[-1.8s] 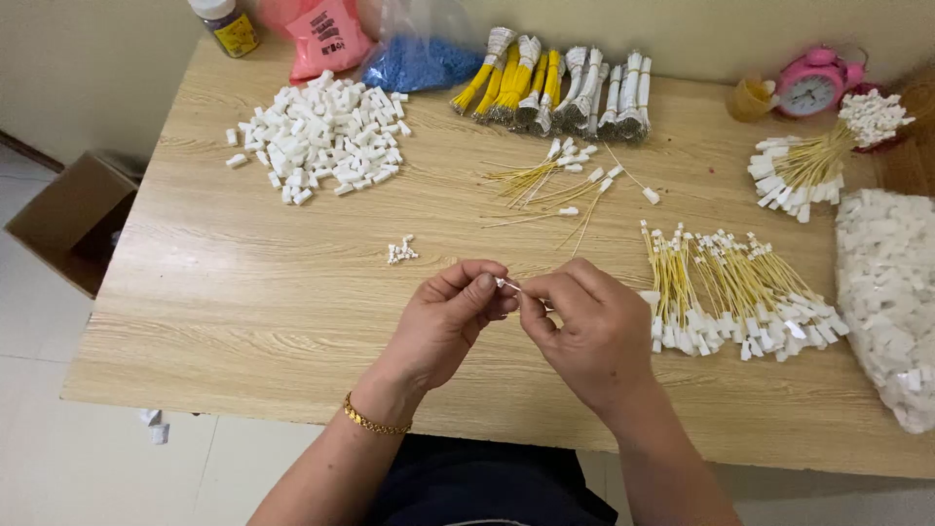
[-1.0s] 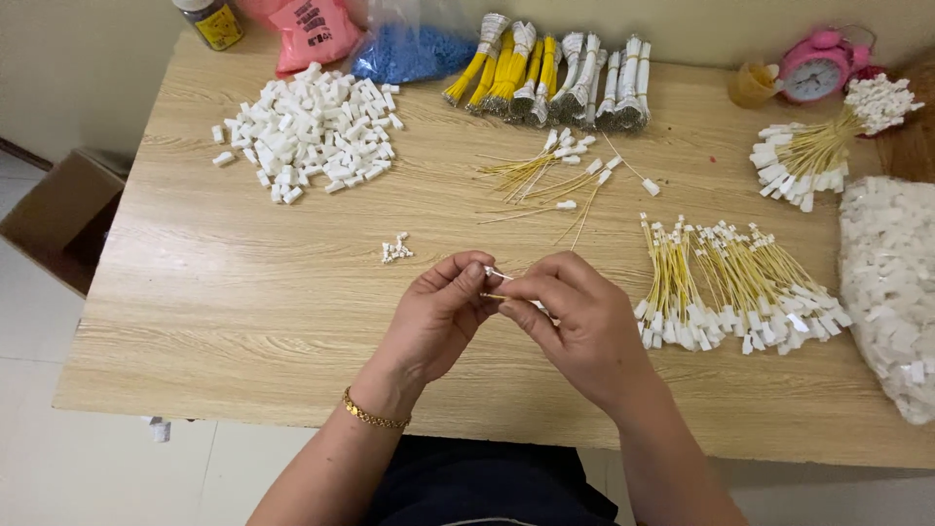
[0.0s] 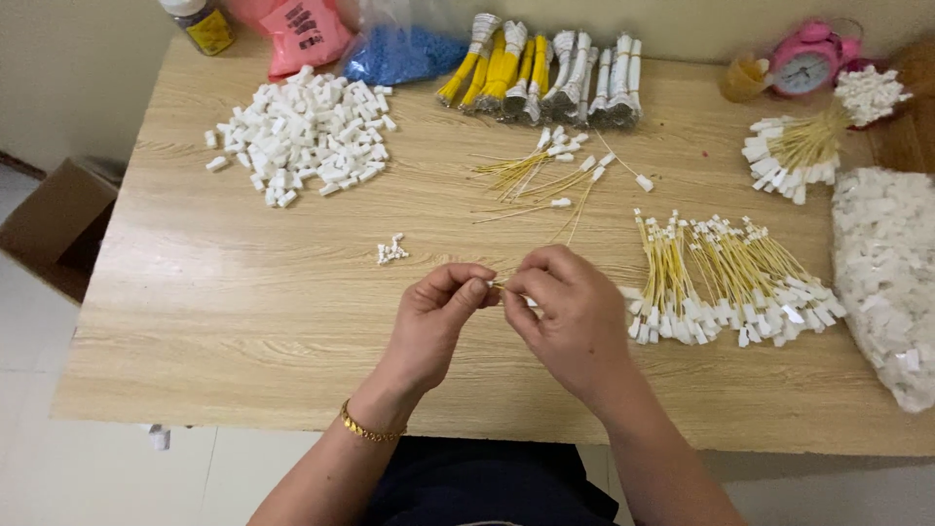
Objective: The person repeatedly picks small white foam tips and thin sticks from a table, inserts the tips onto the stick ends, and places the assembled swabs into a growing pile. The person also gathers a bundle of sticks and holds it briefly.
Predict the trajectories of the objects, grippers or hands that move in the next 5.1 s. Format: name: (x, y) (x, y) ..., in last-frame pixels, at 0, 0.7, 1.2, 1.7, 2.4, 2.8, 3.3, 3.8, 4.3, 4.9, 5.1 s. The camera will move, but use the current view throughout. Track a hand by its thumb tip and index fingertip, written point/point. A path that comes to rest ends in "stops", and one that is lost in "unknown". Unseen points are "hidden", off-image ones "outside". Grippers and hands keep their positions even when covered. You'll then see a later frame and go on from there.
yellow-white wire with white tip: (526, 300) (501, 286) (490, 306) hidden hidden hidden (486, 310) stops
yellow-white wire with white tip: (524, 209) (524, 209) (526, 207) (540, 271) (525, 294) (537, 283) (532, 285) (531, 294) (524, 299) (526, 301) (517, 298)
tiny white plastic tip: (489, 283) hidden hidden hidden hidden hidden (430, 296) hidden hidden hidden hidden
tiny white plastic tip: hidden hidden hidden hidden hidden hidden hidden (462, 258) (475, 276) (484, 275) (482, 272)
left hand: (481, 281)/(490, 272) (468, 277)/(474, 269) (434, 297)/(437, 287) (541, 276)/(545, 262) (484, 287)/(485, 287) (454, 308)/(440, 284) (401, 241)/(394, 239) (453, 256)/(466, 244) (462, 273)/(477, 265) (471, 271)/(485, 263) (472, 267)/(483, 261)
right hand: (508, 285)/(515, 296) (493, 287)/(496, 280) (552, 219)/(556, 211) (550, 271)/(556, 251) (493, 282)/(490, 283) (515, 276)/(514, 280) (507, 284)/(507, 283) (502, 284)/(502, 284) (503, 287)/(502, 299) (518, 280)/(509, 294) (511, 274)/(501, 293)

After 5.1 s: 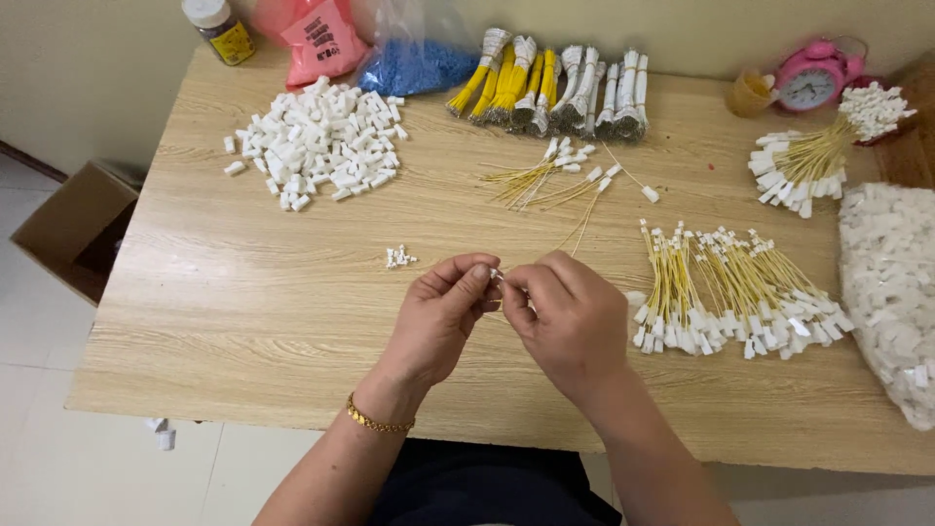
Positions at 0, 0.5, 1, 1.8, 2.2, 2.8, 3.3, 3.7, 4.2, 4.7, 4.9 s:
yellow-white wire with white tip: (527, 298) (526, 298) (526, 297) (542, 295) (536, 297) (498, 310) stops
yellow-white wire with white tip: (586, 216) (586, 216) (586, 216) (586, 216) (586, 216) (587, 229) (578, 222) (538, 209) (528, 268) (501, 267) (515, 286)
left hand: (484, 268)/(495, 263) (484, 268)/(495, 264) (477, 266)/(488, 259) (488, 271)/(498, 264) (495, 276)/(504, 269) (440, 308)/(447, 305) (451, 293)/(455, 278) (497, 221)/(494, 181) (496, 272)/(508, 275) (472, 270)/(477, 274) (477, 283)/(479, 287)
right hand: (523, 273)/(513, 292) (511, 275)/(510, 289) (504, 289)/(492, 283) (522, 281)/(523, 293) (517, 279)/(520, 292) (610, 213)/(597, 210) (592, 215)/(595, 208) (547, 226)/(544, 214) (544, 277)/(559, 230) (496, 269)/(493, 250) (488, 281)/(485, 283)

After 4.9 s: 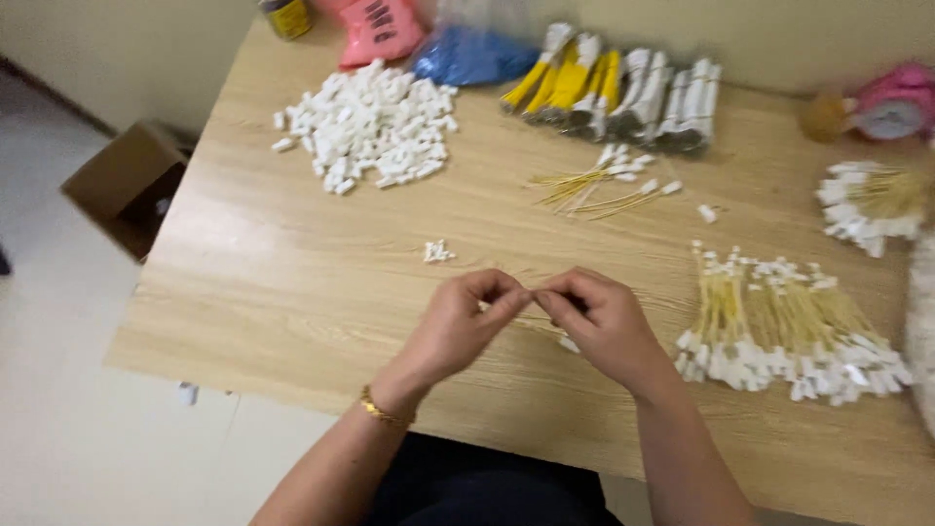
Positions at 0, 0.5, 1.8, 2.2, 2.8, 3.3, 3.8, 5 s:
yellow-white wire with white tip: (567, 302) (578, 301) (615, 316) (613, 313) (590, 314) (601, 307) (593, 306) (527, 312)
left hand: (527, 294)/(526, 298) (452, 265)/(451, 251) (542, 276)/(561, 272) (548, 279)/(563, 279) (532, 270)/(542, 262) (529, 281)/(541, 272) (541, 284)/(547, 274) (515, 292)/(517, 279)
right hand: (539, 294)/(534, 295) (554, 294)/(551, 299) (594, 308)/(598, 322) (600, 306)/(601, 323) (572, 327)/(568, 317) (575, 311)/(581, 314) (572, 300)/(578, 308) (668, 221)/(659, 213)

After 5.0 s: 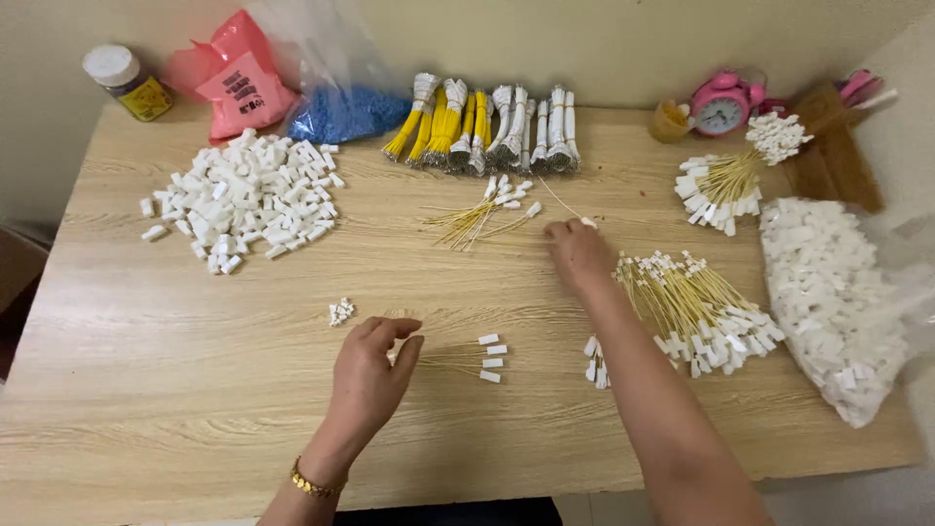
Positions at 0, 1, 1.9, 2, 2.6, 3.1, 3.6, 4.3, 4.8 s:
yellow-white wire with white tip: hidden (449, 359) (461, 349) (455, 344) (469, 363) (464, 356) (480, 337) (482, 361) (478, 366)
left hand: (417, 339)/(418, 326) (425, 369)/(427, 366) (393, 372)/(406, 368) (379, 366)/(386, 360) (434, 373)/(436, 373) (424, 373)/(426, 375) (345, 306)/(336, 305) (421, 349)/(421, 331) (422, 358)/(426, 341)
right hand: (553, 238)/(547, 231) (485, 363)/(472, 316) (511, 351)/(504, 301) (519, 341)/(516, 295) (438, 367)/(438, 372) (439, 358)/(439, 359) (454, 340)/(450, 339) (447, 370)/(449, 368) (446, 378)/(446, 394)

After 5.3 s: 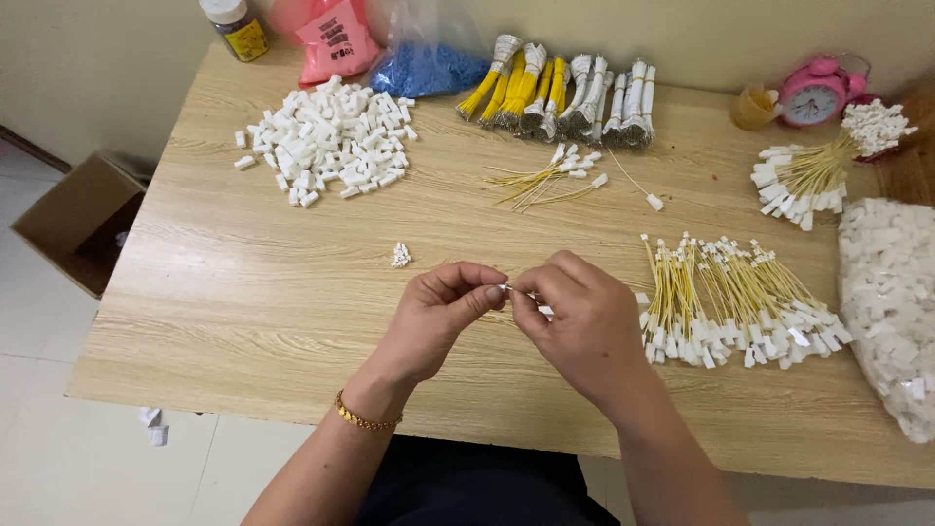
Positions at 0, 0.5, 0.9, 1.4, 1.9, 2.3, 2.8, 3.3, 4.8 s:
yellow-white wire with white tip: (538, 301) (535, 300) (540, 295) (534, 293) (476, 301) stops
yellow-white wire with white tip: (564, 194) (564, 194) (564, 194) (564, 194) (564, 194) (566, 197) (554, 277) (527, 283) (530, 279)
left hand: (499, 290)/(500, 276) (485, 277)/(490, 266) (485, 285)/(488, 275) (496, 284)/(497, 275) (456, 295)/(460, 293) (470, 277)/(473, 268) (554, 285)/(556, 270) (480, 294)/(487, 293) (460, 258)/(459, 255)
right hand: (521, 283)/(517, 296) (510, 296)/(508, 297) (513, 287)/(518, 288) (513, 277)/(515, 286) (602, 194)/(602, 185) (600, 192)/(595, 192) (576, 283)/(562, 269) (563, 284)/(561, 267) (506, 279)/(507, 277)

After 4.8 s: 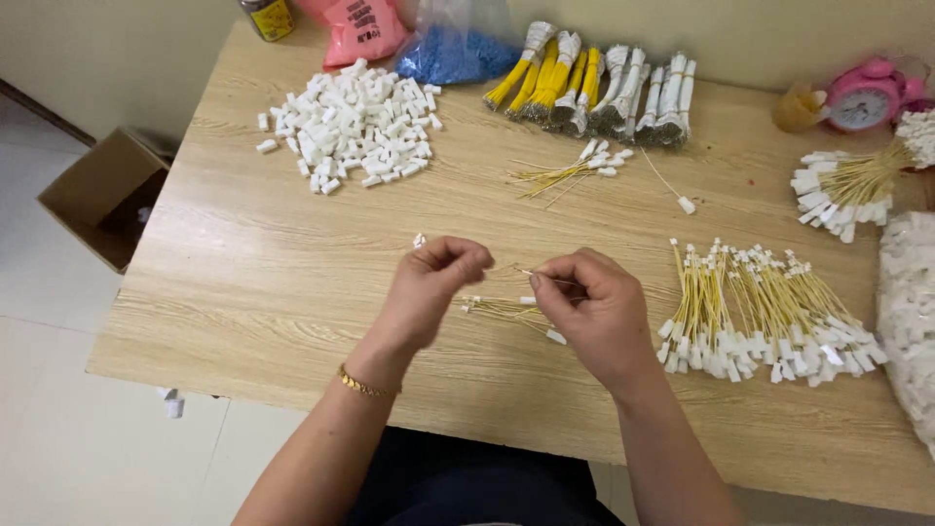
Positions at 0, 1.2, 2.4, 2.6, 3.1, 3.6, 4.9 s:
yellow-white wire with white tip: (560, 281) (579, 313) (581, 296) (588, 294) (564, 291) (531, 281) (546, 284)
yellow-white wire with white tip: hidden hidden hidden hidden (577, 174) (577, 174) (578, 217)
left hand: (486, 254)/(484, 250) (519, 277)/(529, 272) (511, 277)/(520, 274) (514, 279)/(522, 273) (523, 275)/(528, 272) (494, 280)/(490, 277) (537, 251)/(538, 211)
right hand: (535, 280)/(537, 278) (569, 295)/(560, 309) (547, 293)/(553, 296) (553, 290)/(557, 300) (540, 283)/(546, 291) (601, 183)/(602, 180) (590, 233)/(592, 212)

